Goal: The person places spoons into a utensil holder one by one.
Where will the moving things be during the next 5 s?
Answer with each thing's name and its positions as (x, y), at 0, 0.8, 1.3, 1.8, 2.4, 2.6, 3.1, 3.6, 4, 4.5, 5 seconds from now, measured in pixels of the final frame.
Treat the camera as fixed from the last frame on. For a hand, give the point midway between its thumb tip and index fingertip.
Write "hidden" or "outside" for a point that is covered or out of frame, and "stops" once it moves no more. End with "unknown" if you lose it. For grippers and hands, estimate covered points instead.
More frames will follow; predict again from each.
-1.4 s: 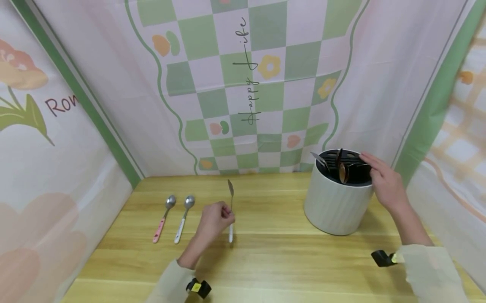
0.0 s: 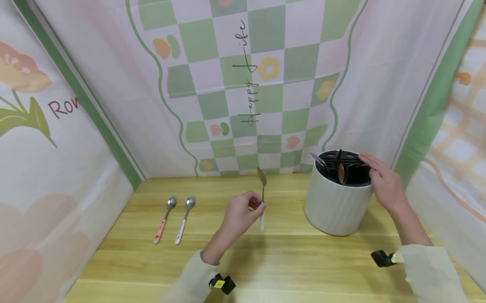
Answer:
white-handled metal spoon: (263, 199) (292, 187) (311, 170) (328, 151) (334, 157) (333, 159) (336, 163) (331, 172) (332, 173) hidden hidden
left hand: (275, 204) (303, 194) (322, 177) (338, 156) (345, 158) (346, 161) (347, 164) (342, 172) (342, 172) (323, 179) (302, 188)

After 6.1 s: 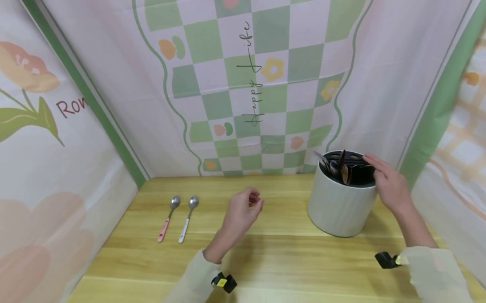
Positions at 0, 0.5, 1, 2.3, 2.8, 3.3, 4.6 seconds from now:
white-handled metal spoon: (188, 219) (188, 219) (188, 219) (189, 216) (190, 217) (197, 214) (211, 210)
left hand: (272, 199) (248, 206) (228, 212) (197, 223) (199, 222) (207, 215) (221, 213)

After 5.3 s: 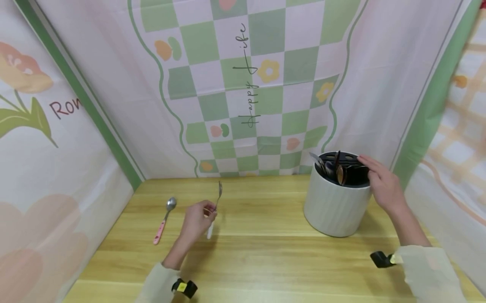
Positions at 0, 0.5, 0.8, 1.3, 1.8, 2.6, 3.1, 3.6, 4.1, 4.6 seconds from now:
white-handled metal spoon: (216, 209) (224, 209) (229, 208) (240, 207) (248, 205) (269, 197) (282, 190) (299, 182) (314, 164) (327, 151)
left hand: (227, 212) (235, 211) (240, 211) (250, 210) (259, 208) (281, 200) (295, 194) (312, 185) (327, 167) (341, 153)

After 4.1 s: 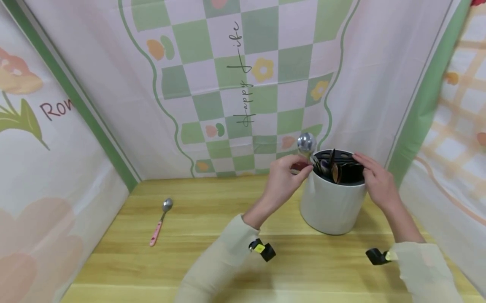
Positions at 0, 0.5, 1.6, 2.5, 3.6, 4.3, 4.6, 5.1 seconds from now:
white-handled metal spoon: (309, 162) (322, 149) (326, 166) hidden hidden hidden hidden hidden
left hand: (322, 166) (336, 151) (334, 153) (315, 165) (268, 193) (231, 208) (217, 212) (195, 216)

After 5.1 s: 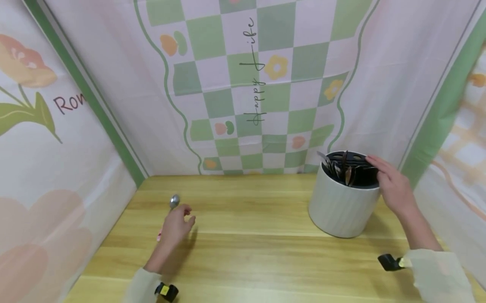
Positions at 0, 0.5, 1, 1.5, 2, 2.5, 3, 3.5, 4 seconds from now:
pink-handled metal spoon: (167, 218) (167, 218) (168, 217) (169, 216) (180, 213) (193, 209) (204, 208) (219, 209) (233, 208)
left hand: (203, 214) (185, 216) (178, 222) (179, 222) (191, 221) (204, 215) (215, 214) (229, 214) (245, 212)

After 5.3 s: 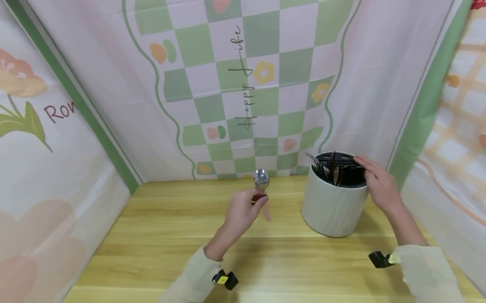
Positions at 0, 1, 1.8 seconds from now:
pink-handled metal spoon: (264, 195) (306, 160) (325, 151)
left hand: (278, 198) (321, 162) (338, 152)

